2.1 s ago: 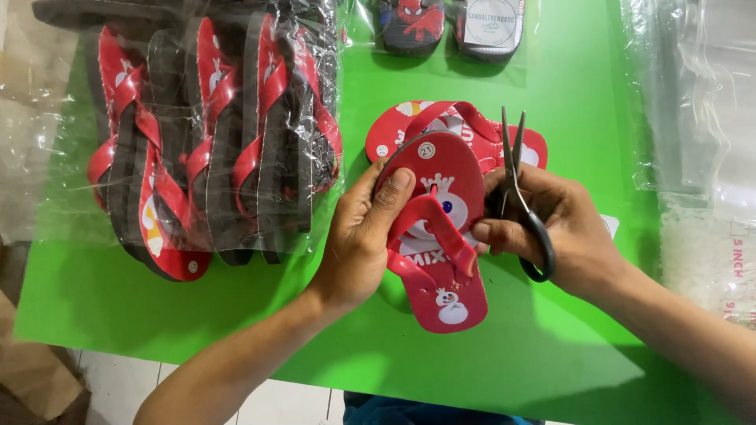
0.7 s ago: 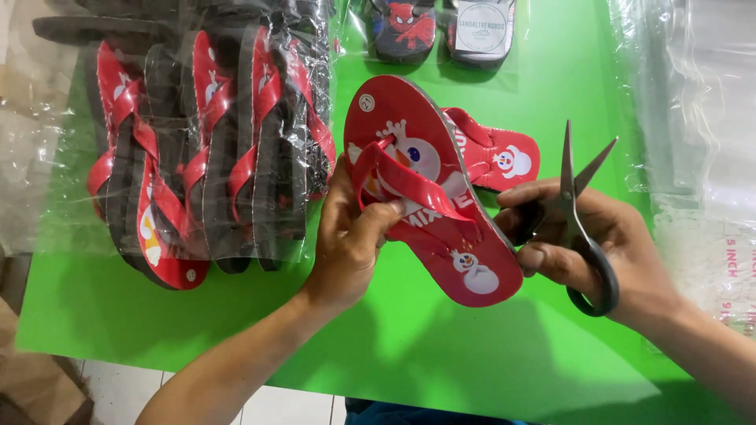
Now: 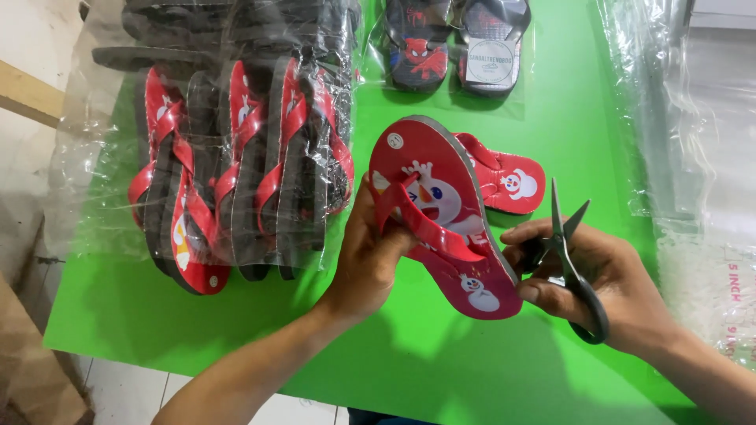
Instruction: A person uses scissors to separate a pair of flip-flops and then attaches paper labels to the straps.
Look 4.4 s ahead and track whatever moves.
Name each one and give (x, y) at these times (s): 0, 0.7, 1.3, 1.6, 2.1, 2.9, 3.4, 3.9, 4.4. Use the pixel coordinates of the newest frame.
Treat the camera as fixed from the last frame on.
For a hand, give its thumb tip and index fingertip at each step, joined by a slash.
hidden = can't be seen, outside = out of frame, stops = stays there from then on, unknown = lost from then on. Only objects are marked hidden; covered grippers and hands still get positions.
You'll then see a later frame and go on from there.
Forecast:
red cartoon flip-flop with black sole: (444, 218) (476, 250) (505, 294) (454, 264) (483, 299) (468, 291) (474, 295) (472, 297) (466, 300)
black-handled scissors: (561, 254) (570, 236) (652, 241) (638, 238) (581, 237) (557, 262) (564, 267) (566, 268) (561, 274)
left hand: (421, 224)/(419, 178) (466, 281)/(448, 227) (481, 323)/(466, 269) (478, 315)/(492, 301) (506, 285)/(491, 219) (472, 263)/(483, 229) (477, 270)/(486, 237) (477, 271)/(486, 238) (479, 277)/(493, 246)
right hand: (524, 294)/(510, 242) (550, 237)/(558, 205) (595, 264)/(578, 227) (613, 297)/(561, 251) (542, 264)/(529, 226) (540, 287)/(544, 238) (548, 285)/(567, 252) (551, 284)/(569, 257) (553, 293)/(565, 264)

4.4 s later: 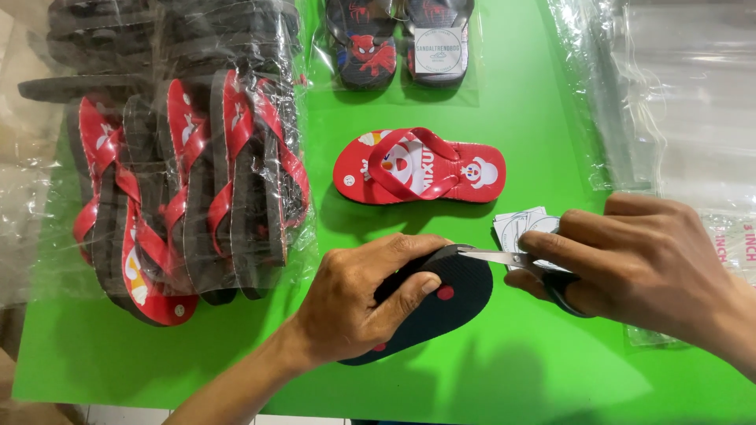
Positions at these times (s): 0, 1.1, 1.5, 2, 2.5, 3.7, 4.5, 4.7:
red cartoon flip-flop with black sole: (423, 303) (415, 317) (416, 319) (416, 320) (424, 289) (430, 215) (454, 191) (450, 178)
black-handled scissors: (523, 261) (518, 289) (521, 289) (515, 291) (514, 258) (588, 276) (649, 200) (652, 196)
left hand: (432, 279)/(445, 245) (443, 303)/(431, 280) (443, 303)/(434, 281) (445, 306)/(436, 286) (422, 269)/(413, 252) (358, 207)/(347, 178) (364, 276)/(277, 156) (402, 273)/(308, 152)
right hand: (517, 282)/(526, 251) (511, 305)/(517, 263) (525, 299)/(519, 263) (512, 300)/(521, 268) (493, 302)/(486, 235) (525, 255)/(555, 244) (566, 224)/(596, 206) (560, 224)/(594, 205)

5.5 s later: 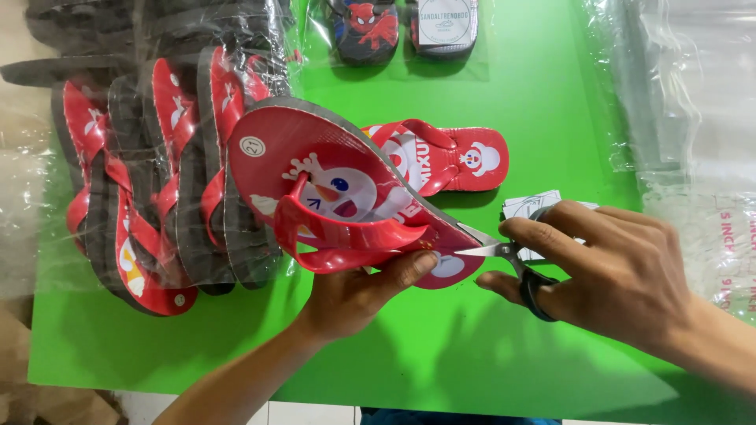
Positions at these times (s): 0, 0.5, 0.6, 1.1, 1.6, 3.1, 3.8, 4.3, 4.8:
red cartoon flip-flop with black sole: (354, 203) (357, 203) (356, 202) (355, 205) (357, 206) (362, 205) (401, 210) (399, 201) (395, 197)
black-handled scissors: (512, 251) (514, 255) (513, 254) (517, 256) (519, 257) (527, 244) (539, 232) (549, 232) (539, 248)
left hand: (431, 265)/(429, 230) (428, 265)/(414, 211) (426, 264)/(415, 216) (423, 265)/(412, 218) (426, 264)/(414, 217) (433, 263)/(424, 222) (450, 278)/(454, 237) (444, 266)/(449, 242) (413, 231)/(433, 219)
right hand: (481, 283)/(509, 232) (483, 275)/(525, 235) (484, 275)/(527, 237) (488, 276)/(531, 238) (495, 273)/(532, 237) (500, 290)/(514, 226) (519, 269)/(521, 216) (516, 271)/(512, 230) (498, 262)/(507, 226)

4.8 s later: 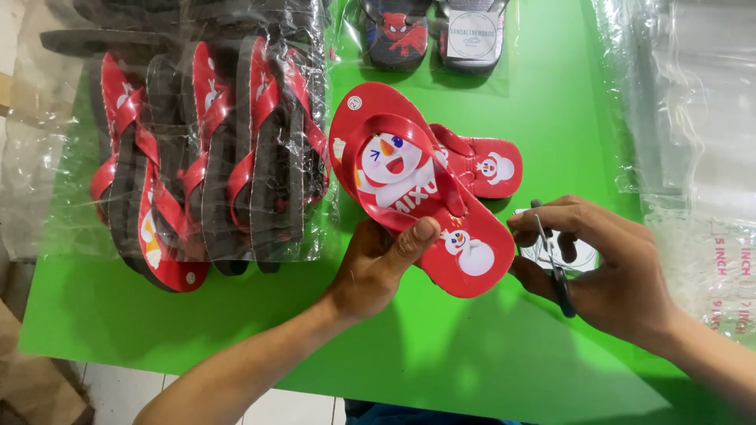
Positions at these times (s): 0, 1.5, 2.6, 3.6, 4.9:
red cartoon flip-flop with black sole: (418, 191) (496, 217) (476, 229) (453, 220) (411, 220)
black-handled scissors: (548, 253) (665, 235) (616, 239) (549, 180) (530, 241)
left hand: (434, 224)/(451, 217) (432, 231)/(399, 175) (424, 250)/(404, 222) (491, 301)/(417, 153) (434, 244)/(381, 170)
right hand: (508, 264)/(519, 229) (597, 275)/(583, 223) (582, 269)/(599, 205) (491, 202)/(508, 164) (525, 260)/(527, 224)

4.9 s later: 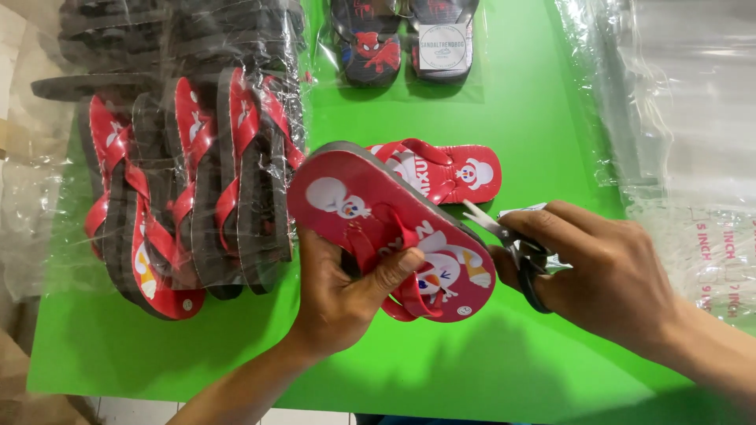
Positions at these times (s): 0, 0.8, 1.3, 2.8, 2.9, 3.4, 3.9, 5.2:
red cartoon flip-flop with black sole: (390, 233) (358, 231) (356, 234) (383, 235) (385, 236) (383, 233) (389, 231) (363, 297)
black-handled scissors: (512, 242) (506, 253) (505, 248) (495, 244) (492, 244) (488, 249) (497, 243) (504, 268)
left hand: (413, 254)/(358, 187) (376, 247)/(303, 200) (372, 248)/(294, 197) (413, 258)/(345, 202) (414, 259)/(349, 202) (409, 252)/(350, 191) (415, 252)/(356, 175) (339, 284)/(390, 251)
right hand: (510, 261)/(507, 226) (489, 257)/(512, 247) (494, 252)/(512, 247) (489, 265)/(503, 237) (480, 271)/(500, 238) (477, 274)/(498, 238) (470, 290)/(495, 237) (473, 315)/(470, 262)

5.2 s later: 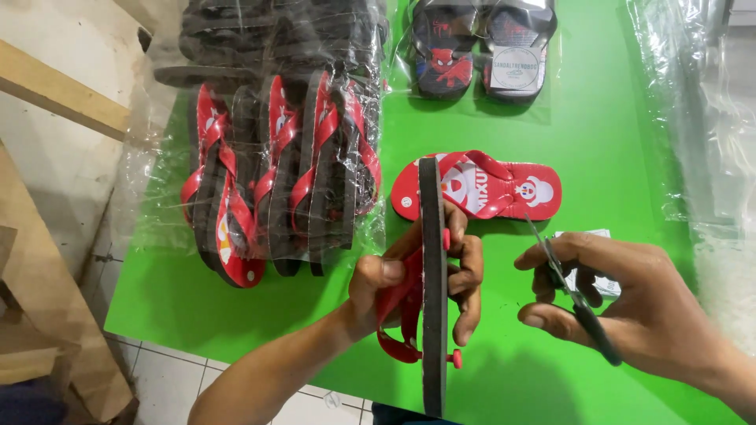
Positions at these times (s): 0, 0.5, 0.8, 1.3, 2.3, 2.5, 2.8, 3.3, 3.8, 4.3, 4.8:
red cartoon flip-flop with black sole: (428, 287) (445, 310) (503, 238) (521, 231) (532, 213) (542, 213) (535, 259) (481, 264) (463, 284) (467, 274) (471, 285)
black-handled scissors: (565, 283) (534, 216) (645, 142) (672, 138) (722, 128) (744, 125) (684, 155) (624, 237) (570, 262) (567, 308) (571, 317)
left hand: (409, 271)/(457, 249) (435, 289)/(515, 279) (438, 259)/(483, 219) (465, 255)/(487, 203) (481, 260)/(482, 186) (485, 261)/(489, 186) (511, 294)/(503, 222) (464, 252)/(482, 227) (448, 257)/(482, 235) (492, 302)/(446, 252) (501, 318)/(467, 263)
right hand: (527, 324)/(528, 274) (499, 257)/(484, 200) (578, 201)/(577, 151) (598, 182)/(609, 144) (635, 157)/(639, 129) (650, 158)/(648, 126) (609, 191)/(606, 168) (561, 280)/(546, 206) (526, 292)/(521, 233) (527, 360)/(542, 273) (531, 360)/(548, 281)

